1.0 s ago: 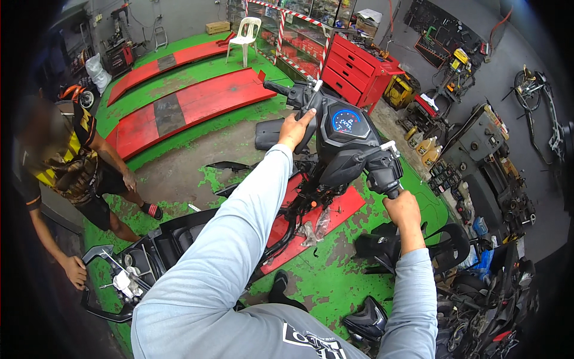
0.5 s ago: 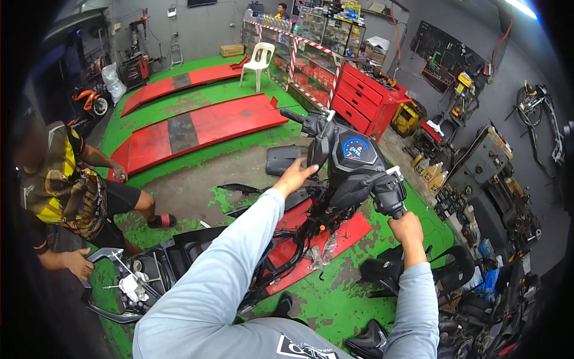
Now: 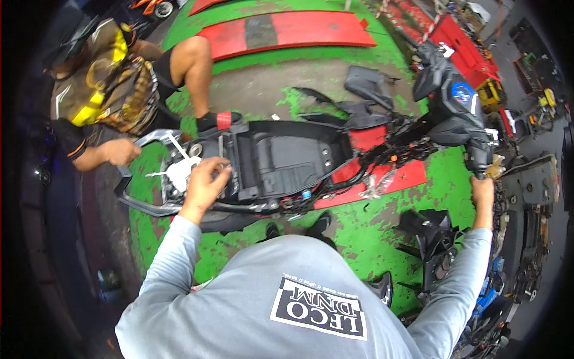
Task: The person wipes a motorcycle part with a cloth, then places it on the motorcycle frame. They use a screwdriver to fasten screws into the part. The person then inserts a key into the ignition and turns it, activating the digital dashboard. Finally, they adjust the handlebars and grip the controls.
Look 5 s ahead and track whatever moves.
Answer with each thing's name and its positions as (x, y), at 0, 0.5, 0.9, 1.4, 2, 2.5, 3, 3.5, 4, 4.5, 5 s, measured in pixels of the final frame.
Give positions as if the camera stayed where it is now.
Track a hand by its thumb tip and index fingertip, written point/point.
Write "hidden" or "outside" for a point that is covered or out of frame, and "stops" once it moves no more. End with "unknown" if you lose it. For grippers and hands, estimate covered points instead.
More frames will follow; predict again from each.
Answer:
left hand: (228, 171)/(225, 165) (183, 202)/(173, 196) (182, 199)/(170, 194) (178, 199)/(170, 197) stops

